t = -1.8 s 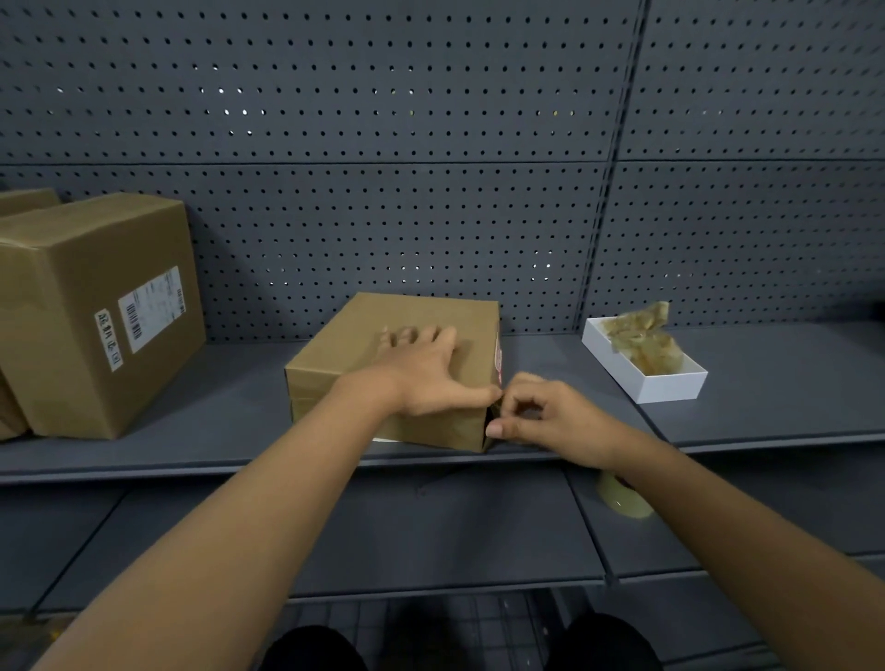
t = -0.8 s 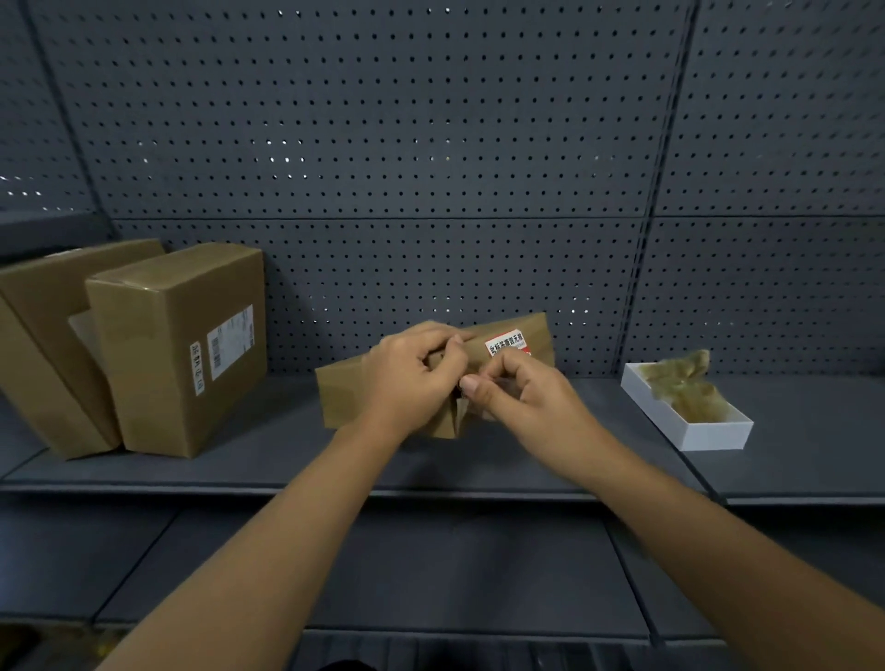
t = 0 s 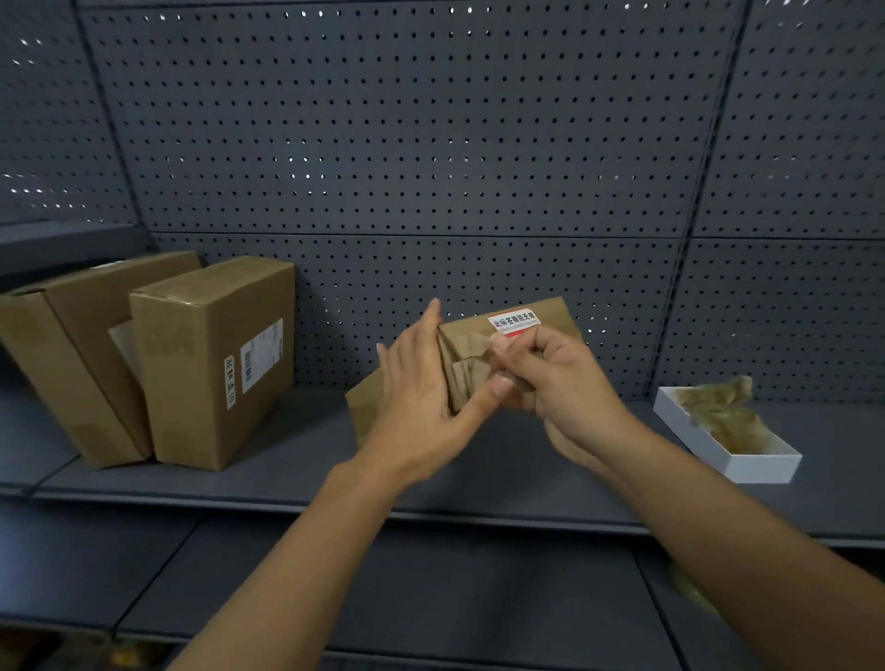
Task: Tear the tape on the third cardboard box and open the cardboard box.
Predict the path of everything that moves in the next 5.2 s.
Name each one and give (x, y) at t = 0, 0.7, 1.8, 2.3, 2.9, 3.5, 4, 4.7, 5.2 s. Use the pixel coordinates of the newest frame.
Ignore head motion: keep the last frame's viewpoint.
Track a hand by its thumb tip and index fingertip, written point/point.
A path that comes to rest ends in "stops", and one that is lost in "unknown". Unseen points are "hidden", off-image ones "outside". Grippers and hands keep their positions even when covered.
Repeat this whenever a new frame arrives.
small cardboard box with shipping label: (459, 371) (454, 360) (480, 358) (508, 394) (499, 376) (517, 354) (517, 356) (512, 352) (509, 354)
tape strip with red sticker: (487, 353) (474, 334) (495, 341) (505, 388) (565, 386) (580, 353) (578, 350) (603, 334) (599, 335)
left hand: (501, 371)/(439, 300) (443, 351)/(452, 314) (436, 350)/(438, 326) (460, 351)/(445, 370) (458, 321)/(440, 343) (559, 424)/(537, 310) (561, 390)/(533, 314) (540, 381)/(535, 287) (564, 384)/(531, 299)
right hand: (498, 338)/(504, 360) (493, 310)/(506, 331) (506, 330)/(495, 319) (472, 396)/(510, 407) (596, 390)/(628, 394) (582, 327)/(566, 337) (576, 339)/(571, 323) (639, 330)/(622, 334) (573, 328)/(600, 345)

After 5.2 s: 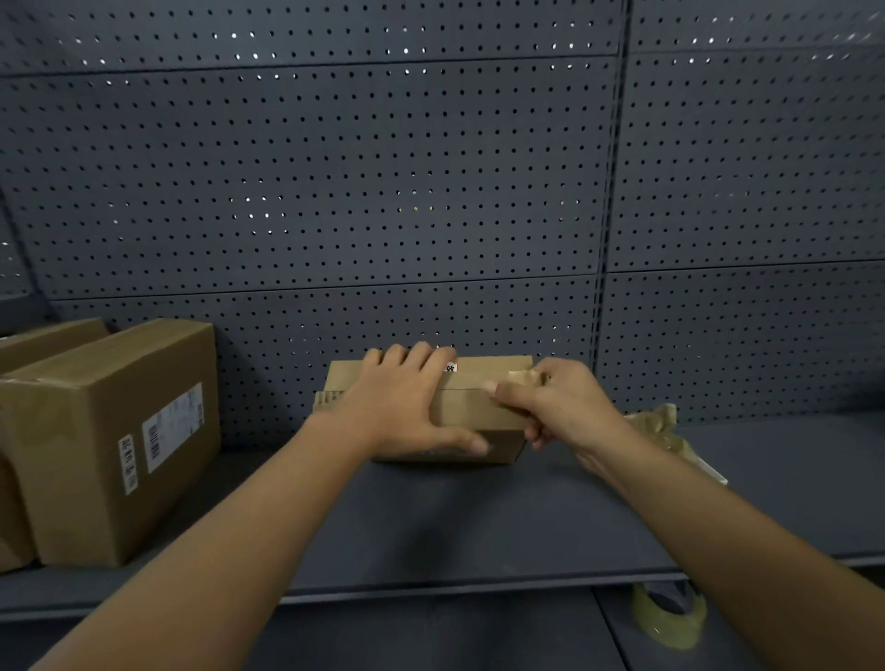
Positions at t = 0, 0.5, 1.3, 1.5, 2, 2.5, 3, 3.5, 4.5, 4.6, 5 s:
small cardboard box with shipping label: (427, 408) (423, 406) (416, 404) (399, 409) (405, 406) (407, 405) (412, 405) (410, 404) (411, 406) (416, 402) (432, 395)
tape strip with red sticker: (514, 382) (518, 392) (505, 384) (496, 393) (514, 391) (544, 395) (516, 396) (534, 404) (579, 473) (586, 460) (583, 436)
left hand: (481, 437)/(449, 348) (447, 356)/(432, 379) (438, 340)/(425, 360) (452, 339)/(455, 355) (463, 329)/(458, 363) (477, 328)/(459, 367) (498, 342)/(458, 367) (497, 344)/(456, 368) (486, 454)/(484, 346) (481, 446)/(473, 340) (434, 404)/(395, 303)
right hand: (483, 380)/(514, 394) (518, 400)/(555, 401) (504, 383)/(536, 409) (490, 388)/(498, 412) (510, 396)/(543, 409) (538, 389)/(541, 382) (526, 386)/(520, 375) (533, 400)/(517, 377) (587, 436)/(571, 433) (595, 442)/(580, 441) (565, 432)/(552, 421)

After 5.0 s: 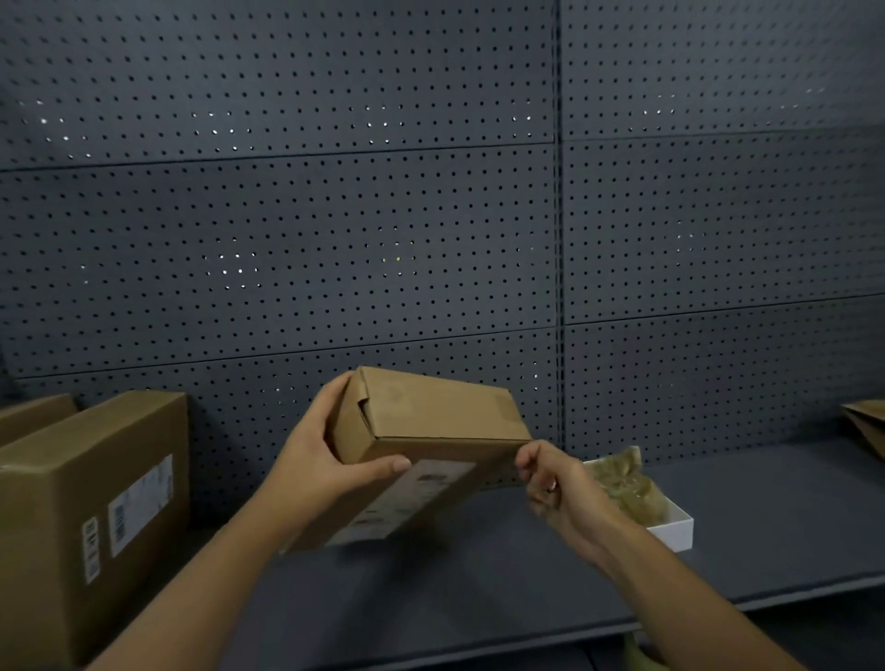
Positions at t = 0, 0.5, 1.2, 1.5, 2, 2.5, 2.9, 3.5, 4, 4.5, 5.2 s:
small cardboard box with shipping label: (404, 457) (404, 471) (394, 475) (399, 477) (397, 477) (397, 481) (402, 485) (404, 480) (401, 481) stops
tape strip with red sticker: (550, 486) (557, 452) (551, 455) (635, 468) (617, 482) hidden hidden hidden hidden (576, 474) (576, 474)
left hand: (405, 466)/(365, 370) (369, 456)/(327, 395) (331, 381)/(336, 367) (380, 409)/(367, 396) (378, 406)/(363, 405) (381, 383)/(371, 408) (373, 386)/(369, 404) (393, 382)/(402, 382) (388, 388)/(397, 375) (386, 396)/(400, 375) (387, 400)/(400, 380)
right hand: (534, 484)/(521, 473) (561, 448)/(545, 445) (552, 440)/(566, 437) (639, 459)/(643, 457) (643, 485)/(627, 497) (530, 407)/(512, 409) (445, 386)/(455, 395) (445, 390)/(457, 391) (452, 387)/(453, 387) (460, 385)/(454, 388) (459, 383)/(454, 390)

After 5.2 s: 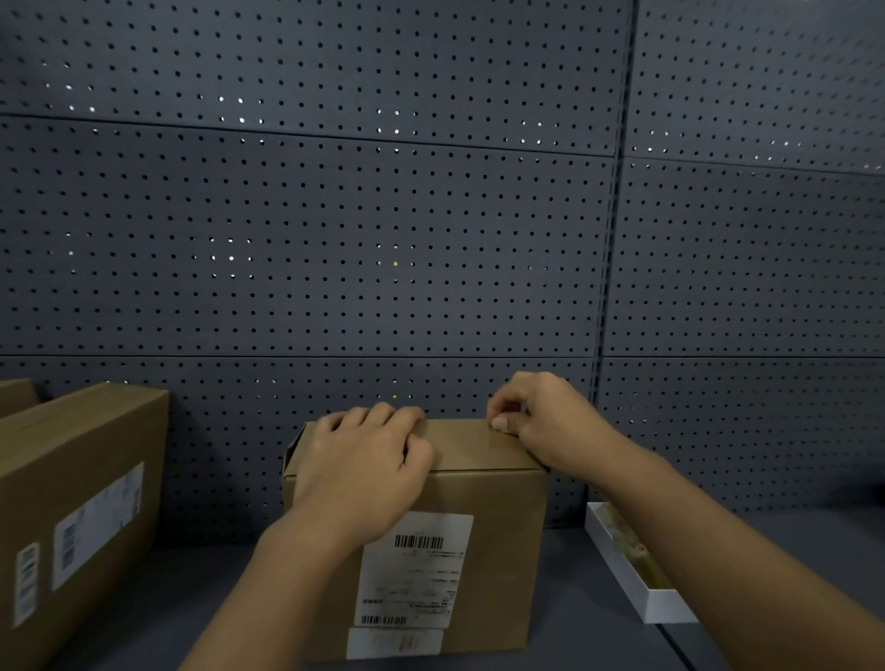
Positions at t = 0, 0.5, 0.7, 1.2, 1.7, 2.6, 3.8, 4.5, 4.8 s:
left hand: (415, 430)/(427, 404) (418, 428)/(426, 403) (418, 430)/(426, 404) (419, 437)/(427, 407) (416, 438)/(424, 410) (418, 437)/(427, 411) (420, 438)/(427, 411) (419, 452)/(424, 422) (419, 450)/(424, 420)
right hand: (496, 415)/(489, 423) (500, 436)/(498, 438) (489, 442)/(493, 443) (493, 443)/(497, 455) (493, 443)/(492, 448) (490, 444)/(494, 451) (493, 454)/(500, 458) (497, 463)/(506, 470) (496, 461)/(507, 469)

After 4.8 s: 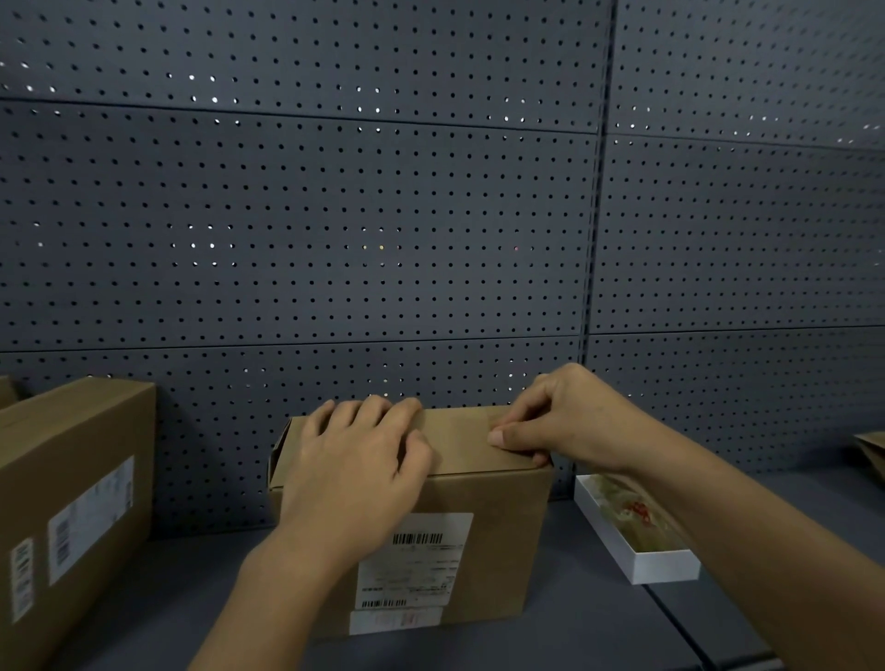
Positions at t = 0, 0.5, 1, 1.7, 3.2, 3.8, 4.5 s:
right hand: (489, 437)/(501, 445) (492, 431)/(500, 442) (497, 426)/(497, 442) (493, 441)/(498, 434) (504, 418)/(521, 443) (495, 433)/(519, 441) (532, 409)/(546, 441)

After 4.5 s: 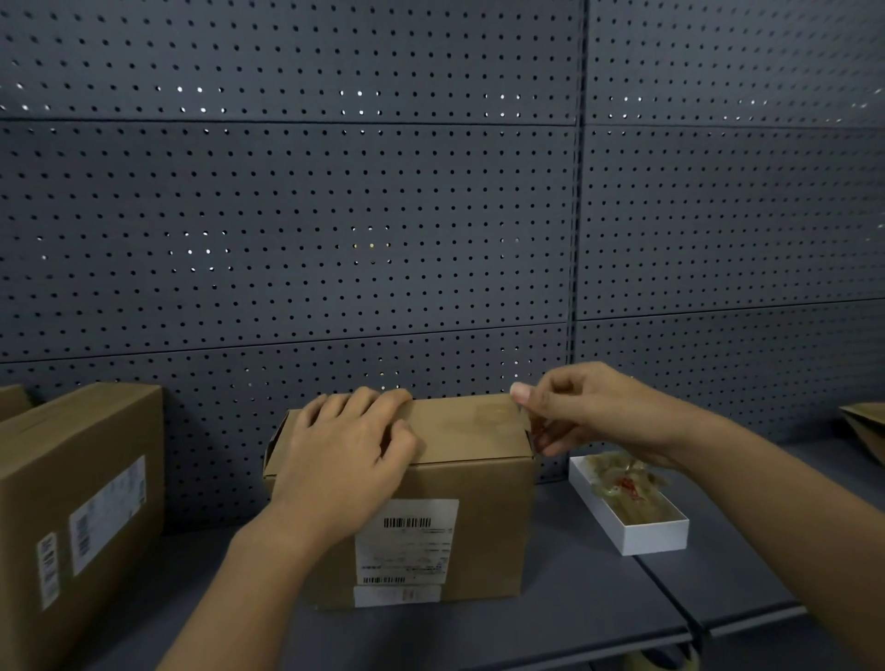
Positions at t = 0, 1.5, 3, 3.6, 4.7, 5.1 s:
small cardboard box with shipping label: (402, 499) (410, 495) (471, 460) (400, 471) (383, 496) (381, 493)
plain packing tape strip: (523, 412) (519, 433) (478, 342) (425, 367) (411, 393) (442, 401)
left hand: (399, 418)/(407, 389) (392, 410)/(403, 384) (367, 381)/(383, 360) (338, 351)/(345, 313) (386, 398)/(393, 406) (383, 398)/(390, 397)
right hand: (513, 391)/(530, 422) (522, 420)/(530, 429) (473, 317)/(490, 355) (436, 340)/(426, 360) (383, 403)/(388, 399) (427, 419)/(461, 407)

